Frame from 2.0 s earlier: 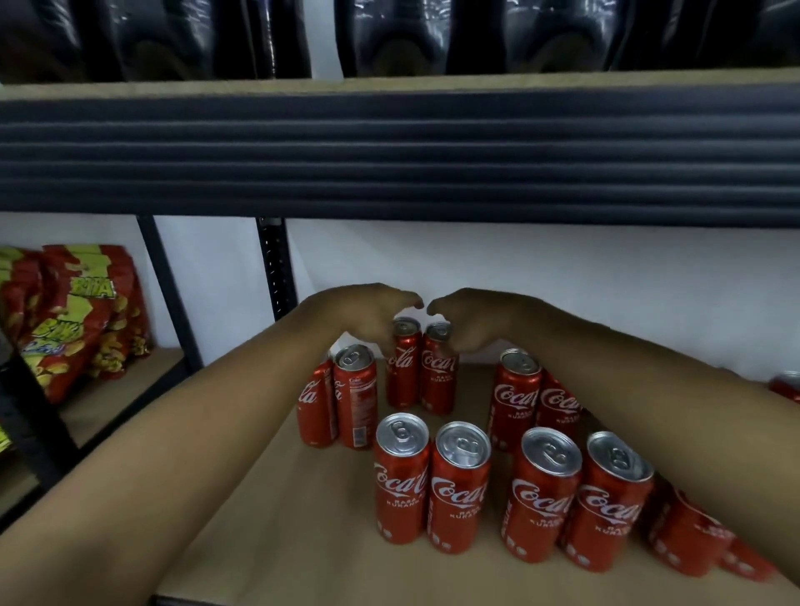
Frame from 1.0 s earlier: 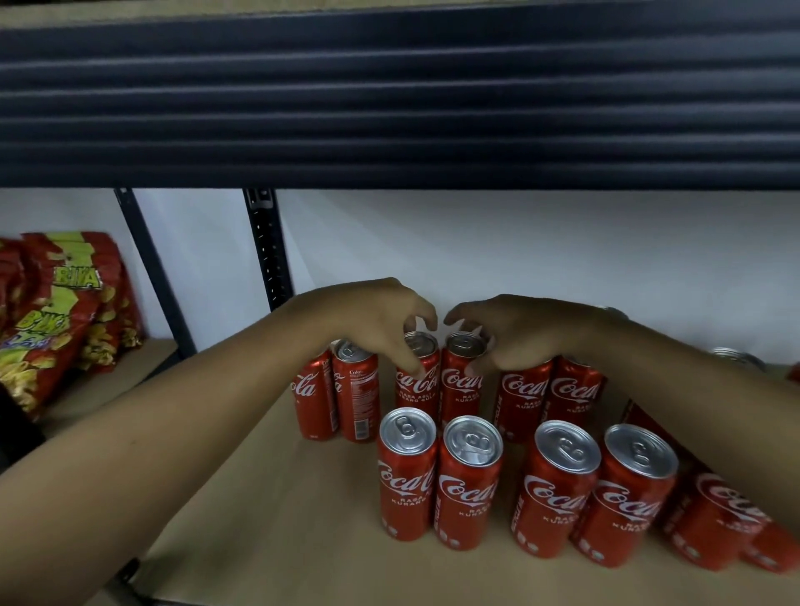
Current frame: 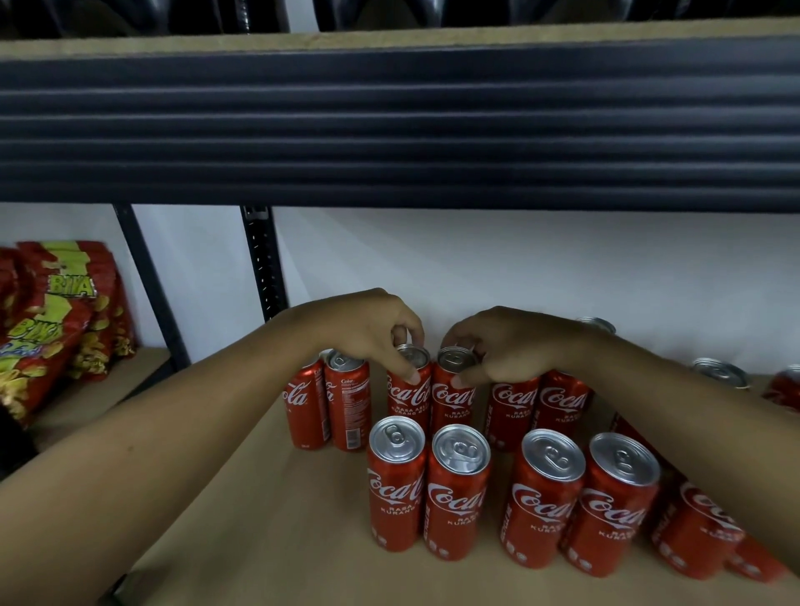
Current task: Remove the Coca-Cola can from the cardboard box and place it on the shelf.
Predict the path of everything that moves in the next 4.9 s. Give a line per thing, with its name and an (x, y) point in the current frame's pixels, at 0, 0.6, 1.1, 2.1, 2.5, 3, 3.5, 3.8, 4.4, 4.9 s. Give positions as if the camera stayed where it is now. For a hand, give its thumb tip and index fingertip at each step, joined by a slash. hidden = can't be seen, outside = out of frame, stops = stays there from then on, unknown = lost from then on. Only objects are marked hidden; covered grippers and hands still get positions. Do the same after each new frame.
red Coca-Cola can: (306, 405) (301, 401) (264, 453) (251, 462) (239, 474) stops
red Coca-Cola can: (349, 400) (345, 399) (320, 438) (309, 449) (299, 464) (293, 475) (300, 478) stops
red Coca-Cola can: hidden hidden hidden hidden hidden hidden hidden hidden (555, 338) (512, 336)
red Coca-Cola can: hidden hidden hidden hidden hidden hidden hidden hidden (599, 355) (555, 336)
left hand: (421, 378)/(425, 350) (294, 392)/(324, 343) (277, 418)/(268, 390) (267, 441)/(267, 395) (256, 442)/(247, 412) (250, 445)/(249, 417) (269, 427)/(282, 377) (431, 373)/(446, 337) (576, 331)/(569, 306) (533, 343)/(523, 322)
right hand: (452, 378)/(441, 345) (328, 378)/(333, 329) (326, 409)/(285, 365) (294, 441)/(268, 363) (280, 455)/(257, 372) (269, 469)/(249, 382) (305, 431)/(303, 363) (485, 383)/(474, 369) (613, 336)/(596, 299) (566, 340)/(553, 328)

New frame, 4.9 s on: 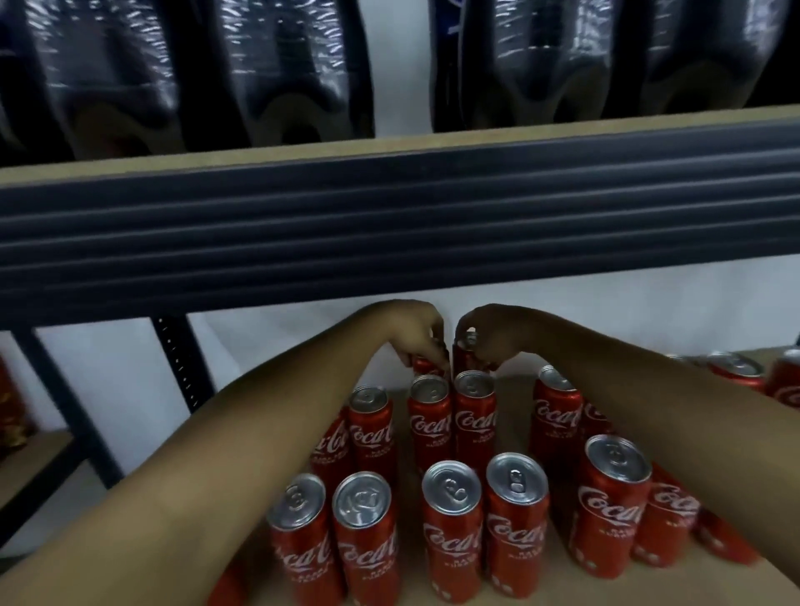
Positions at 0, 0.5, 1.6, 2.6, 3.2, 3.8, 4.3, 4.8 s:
red Coca-Cola can: (229, 585) (229, 585) (229, 585) (229, 585) (229, 585) (229, 585) (229, 585) (213, 543)
red Coca-Cola can: (428, 364) (252, 419) (171, 466) (167, 465) (161, 458) stops
red Coca-Cola can: (468, 357) (305, 388) (225, 449) (228, 452) (229, 443) stops
left hand: (446, 368)/(437, 347) (260, 392)/(255, 373) (185, 432)/(175, 426) (175, 436)/(170, 413) outside unknown
right hand: (477, 360)/(466, 349) (305, 369)/(295, 357) (207, 448)/(184, 401) (189, 444)/(199, 392) outside unknown

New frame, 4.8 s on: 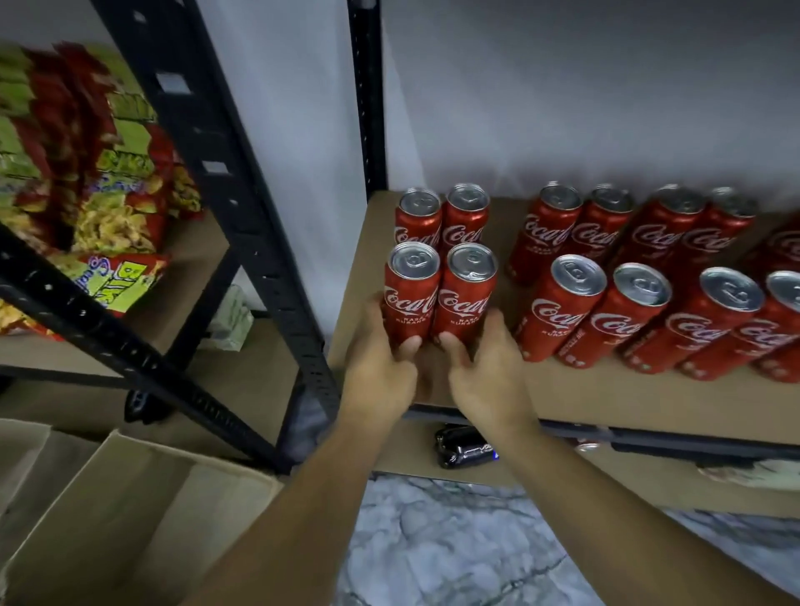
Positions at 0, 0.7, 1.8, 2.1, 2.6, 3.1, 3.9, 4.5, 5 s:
red Coca-Cola can: (410, 295) (413, 293) (424, 285) stops
red Coca-Cola can: (545, 231) (545, 231) (545, 231) (545, 231) (545, 231) (545, 231) (545, 231) (561, 224) (548, 233)
left hand: (409, 346)/(392, 294) (427, 307)/(406, 249) (428, 220)/(425, 185) (428, 209)/(417, 154) (570, 283)/(576, 229) (588, 313)/(594, 221) (578, 327)/(581, 278) (592, 231)/(585, 157) (563, 220)/(568, 185)
right hand: (446, 335)/(467, 324) (477, 324)/(498, 273) (462, 225)/(456, 196) (462, 221)/(461, 200) (656, 285)/(640, 229) (662, 323)/(670, 262) (605, 315)/(616, 270) (636, 206)/(637, 188) (606, 224)/(600, 182)

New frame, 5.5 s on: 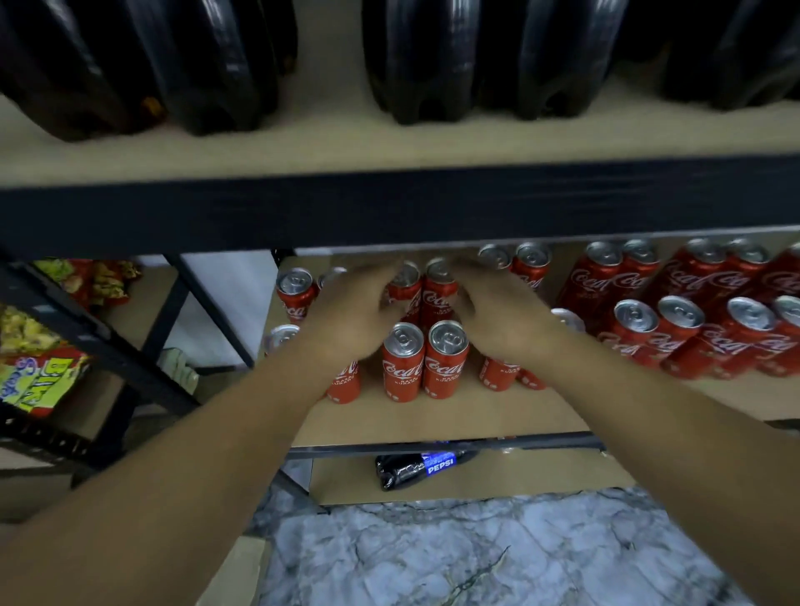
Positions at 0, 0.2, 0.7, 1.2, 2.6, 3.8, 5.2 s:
red Coca-Cola can: (500, 371) (500, 371) (500, 371) (500, 371) (515, 353) (509, 357) (509, 357)
red Coca-Cola can: (562, 327) (562, 327) (562, 327) (562, 327) (549, 349) stops
red Coca-Cola can: (494, 259) (494, 259) (494, 259) (494, 259) (494, 259) (497, 287) (497, 285)
red Coca-Cola can: (530, 264) (530, 264) (530, 264) (530, 264) (530, 264) (527, 284) (533, 282)
left hand: (406, 301)/(410, 270) (399, 344)/(400, 310) outside/(378, 475) unknown
right hand: (454, 294)/(442, 271) (462, 343)/(450, 313) outside/(529, 500) unknown

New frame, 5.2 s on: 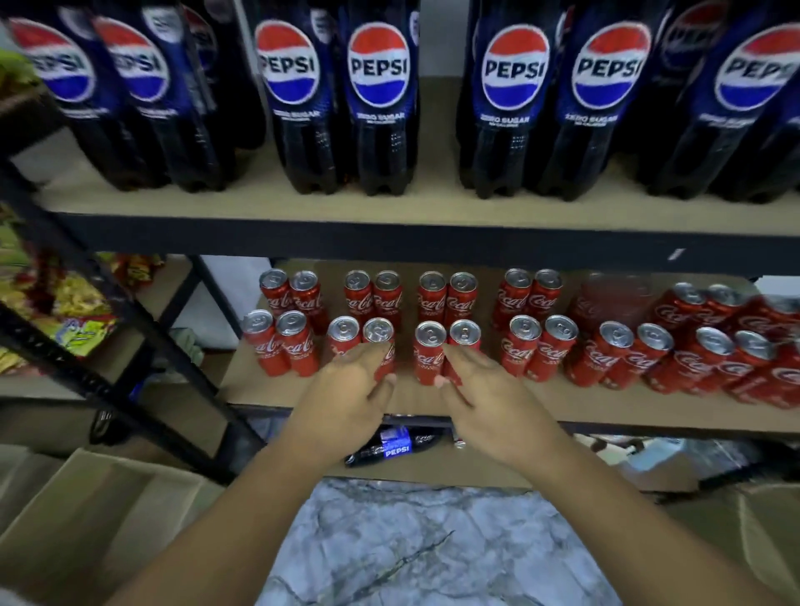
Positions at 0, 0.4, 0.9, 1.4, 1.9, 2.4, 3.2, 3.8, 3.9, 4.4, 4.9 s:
left hand: (392, 373)/(393, 347) (348, 499)/(353, 448) outside/(477, 530) (609, 488)/(599, 412) (553, 370)/(539, 330) (534, 350)/(529, 322) (533, 298)/(529, 255) (521, 299)/(522, 278) (522, 299)/(524, 281) (536, 303)/(542, 278) (612, 360)/(613, 328)
right hand: (439, 376)/(440, 337) (432, 564)/(461, 471) outside (691, 557)/(690, 481) (594, 372)/(594, 333) (560, 355)/(559, 310) (550, 294)/(554, 255) (546, 297)/(537, 273) (545, 296)/(538, 275) (560, 294)/(551, 280) (661, 372)/(649, 339)

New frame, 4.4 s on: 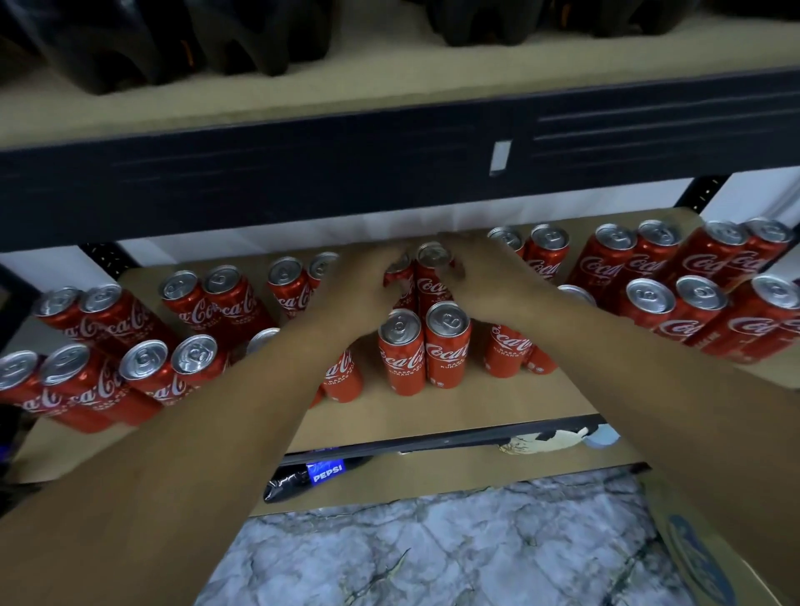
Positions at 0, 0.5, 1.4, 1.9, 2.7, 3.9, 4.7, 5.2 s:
red Coca-Cola can: (508, 349) (508, 349) (521, 342) (516, 341) (516, 341) (526, 338) (611, 395) (611, 395)
red Coca-Cola can: (542, 359) (542, 359) (561, 334) (563, 333) (563, 333) (565, 334) (689, 391) (689, 391)
red Coca-Cola can: (504, 241) (504, 241) (504, 241) (504, 241) (510, 269) (543, 264) stops
red Coca-Cola can: (545, 252) (545, 252) (545, 252) (545, 252) (545, 265) (594, 261) stops
left hand: (407, 281)/(414, 246) (491, 358)/(492, 306) (537, 332)/(527, 292) (530, 278)/(518, 249) (510, 267)/(504, 236) (532, 348)/(525, 292) outside/(761, 549) outside
right hand: (440, 264)/(431, 246) (564, 364)/(547, 315) (562, 335)/(558, 284) (575, 291)/(567, 250) (535, 257)/(528, 240) (563, 338)/(558, 280) outside unknown

